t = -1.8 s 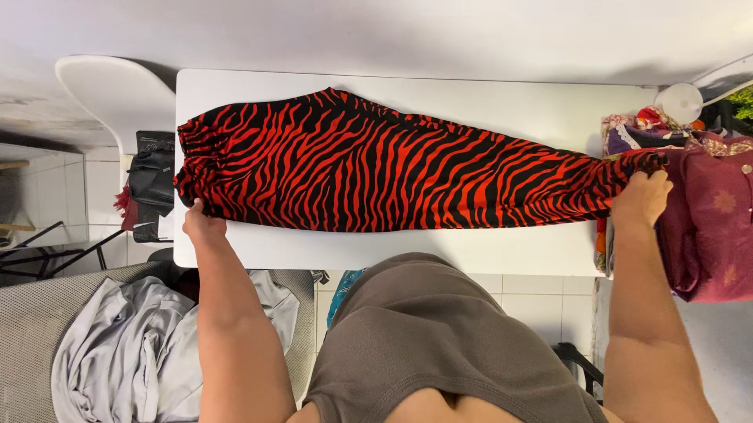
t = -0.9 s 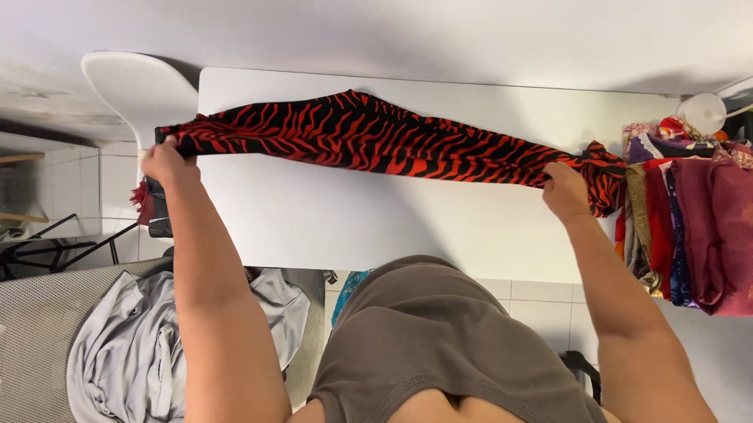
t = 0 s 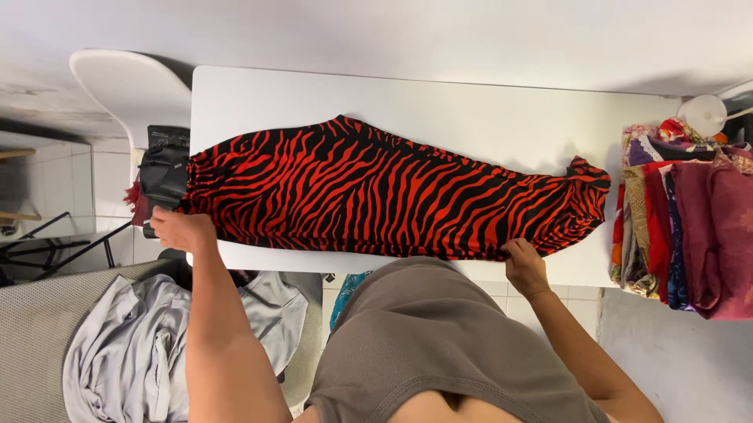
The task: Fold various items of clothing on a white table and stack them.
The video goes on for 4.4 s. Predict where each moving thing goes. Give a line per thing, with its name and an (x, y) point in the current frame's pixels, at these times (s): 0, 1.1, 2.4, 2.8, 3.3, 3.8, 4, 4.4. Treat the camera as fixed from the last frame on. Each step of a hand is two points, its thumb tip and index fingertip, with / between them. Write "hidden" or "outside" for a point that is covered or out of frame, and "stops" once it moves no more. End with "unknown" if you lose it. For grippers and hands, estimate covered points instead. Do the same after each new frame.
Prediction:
red and black tiger-striped pants: (394, 197) (377, 201) (345, 193) (353, 189) (357, 188) (356, 197) (326, 188) (306, 193)
left hand: (198, 219)/(166, 213) (401, 178)/(392, 147) (384, 200)/(377, 189) (467, 187)/(471, 172) (487, 181)/(496, 154) (469, 227)/(480, 188) (374, 209)/(377, 170) (316, 213)/(304, 193)
right hand: (511, 257)/(504, 250) (559, 210)/(578, 204) (481, 255)/(484, 242) (451, 231)/(487, 202) (496, 257)/(509, 239) (479, 192)/(473, 165) (459, 194)/(445, 189) (450, 191)/(443, 180)

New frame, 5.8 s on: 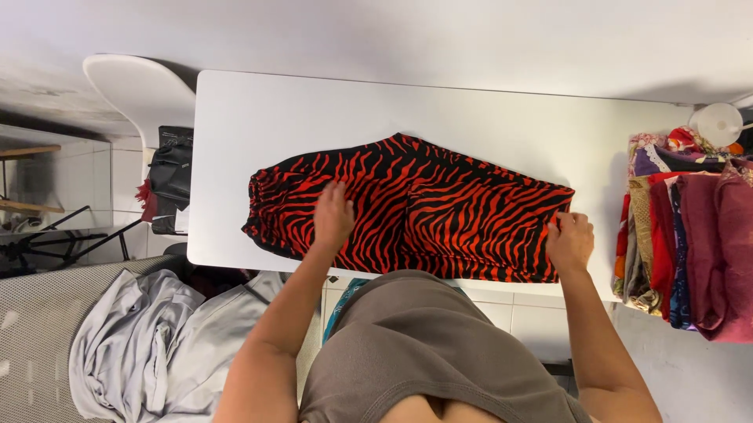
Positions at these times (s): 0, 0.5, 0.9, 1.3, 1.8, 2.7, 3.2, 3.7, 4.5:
red and black tiger-striped pants: (409, 209) (409, 214) (402, 214) (401, 211) (403, 209) (426, 222) (419, 226) (411, 228) (409, 230)
left hand: (350, 201)/(341, 181) (330, 174)/(317, 148) (391, 159)/(396, 137) (385, 149)/(390, 141) (390, 151)/(389, 145) (370, 181)/(375, 177) (295, 183)/(301, 166) (270, 170)/(275, 175) (292, 204)/(278, 174)
right hand: (550, 224)/(556, 216) (413, 160)/(417, 131) (414, 162)/(410, 148) (424, 197)/(414, 182) (544, 227)/(532, 213) (504, 195)/(502, 186) (426, 228)/(427, 220) (395, 226)/(393, 220) (473, 217)/(490, 206)

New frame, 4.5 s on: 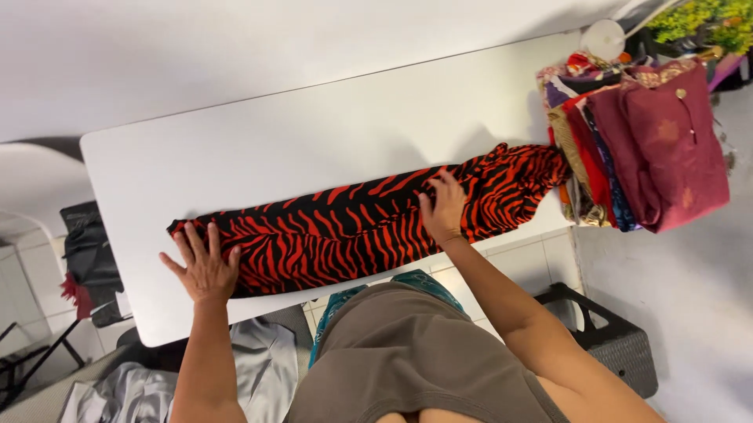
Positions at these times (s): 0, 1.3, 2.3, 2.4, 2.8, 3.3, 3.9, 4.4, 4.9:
red and black tiger-striped pants: (365, 229) (419, 226) (355, 236) (350, 239) (348, 241) (350, 242) (321, 244) stops
left hand: (239, 247)/(212, 223) (430, 182)/(417, 152) (472, 248)/(478, 238) (490, 260)/(494, 255) (527, 271)/(539, 267) (527, 281)/(513, 272) (322, 262)/(313, 223) (320, 253)/(301, 233) (315, 250)/(302, 232)
right hand: (421, 195)/(431, 178) (601, 169)/(605, 158) (498, 195)/(483, 167) (482, 197)/(471, 171) (481, 217)/(471, 214) (496, 158)/(485, 163) (433, 199)/(428, 180) (434, 200)/(430, 183) (445, 182)/(443, 176)

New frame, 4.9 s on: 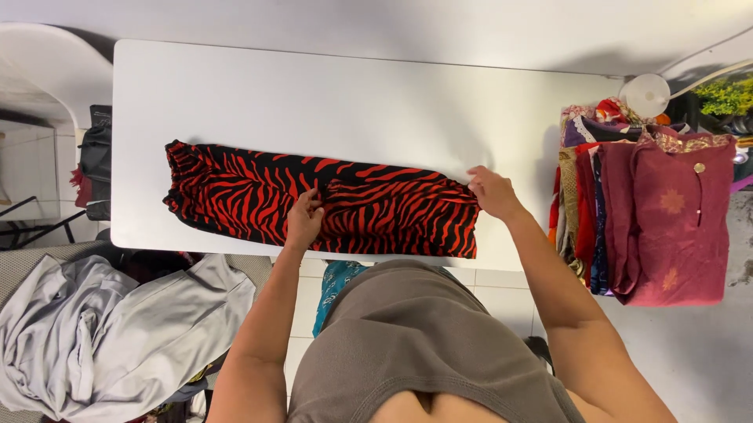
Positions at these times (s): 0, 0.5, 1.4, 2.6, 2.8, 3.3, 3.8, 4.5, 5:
red and black tiger-striped pants: (327, 206) (335, 201) (321, 204) (339, 203) (334, 206) (327, 210) (290, 214) (301, 205) (297, 207)
left hand: (322, 208)/(315, 188) (341, 192)/(333, 183) (346, 240)/(347, 225) (376, 210)/(361, 179) (379, 210)/(359, 178) (374, 206)/(350, 178) (193, 196)/(245, 178) (209, 211)/(198, 200) (212, 249)/(217, 241)
right hand: (469, 185)/(468, 178) (457, 246)/(464, 247) (465, 197)/(459, 201) (500, 258)/(504, 261) (488, 244)/(498, 243) (456, 216)/(467, 219) (238, 206)/(242, 183) (323, 273)/(307, 242) (326, 260)/(315, 231)

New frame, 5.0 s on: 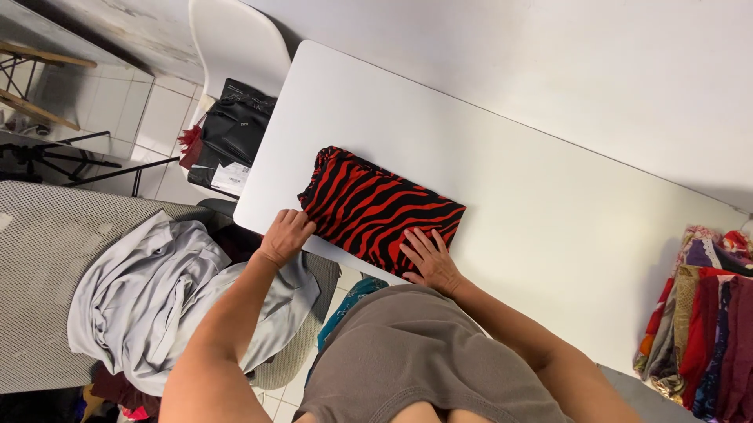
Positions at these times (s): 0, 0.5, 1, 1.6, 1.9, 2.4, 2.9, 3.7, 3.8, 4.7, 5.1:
red and black tiger-striped pants: (381, 213) (380, 215) (383, 218) (384, 215) (382, 213) (405, 217) (601, 287) outside outside outside outside
left hand: (304, 229)/(311, 223) (338, 166)/(333, 149) (340, 160)/(338, 161) (333, 144)/(310, 143) (343, 183)/(315, 166) (364, 176)/(352, 166) (556, 205)/(543, 188) outside outside outside outside
right hand: (402, 275)/(402, 244) (434, 208)/(439, 191) (444, 222)/(448, 206) (457, 216)/(478, 211) (435, 232)/(436, 231) (468, 241)/(466, 214) (646, 351)/(653, 318) outside outside outside (721, 415)/outside

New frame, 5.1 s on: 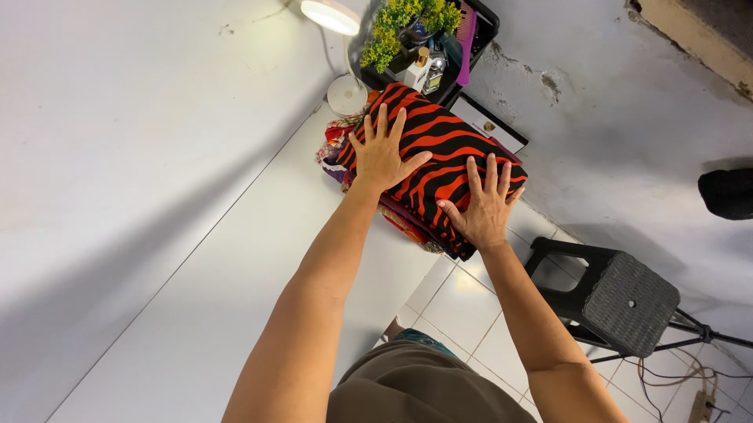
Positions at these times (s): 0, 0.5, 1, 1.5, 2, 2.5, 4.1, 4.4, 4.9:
light gray pants: outside outside outside outside outside outside (205, 393) outside (170, 405)
left hand: (431, 157)/(401, 108) (378, 177)/(343, 131) (222, 326)/(150, 324) outside outside outside outside outside outside
right hand: (436, 202)/(470, 160) (434, 184)/(464, 139) (243, 314)/(222, 254) outside outside outside outside outside outside

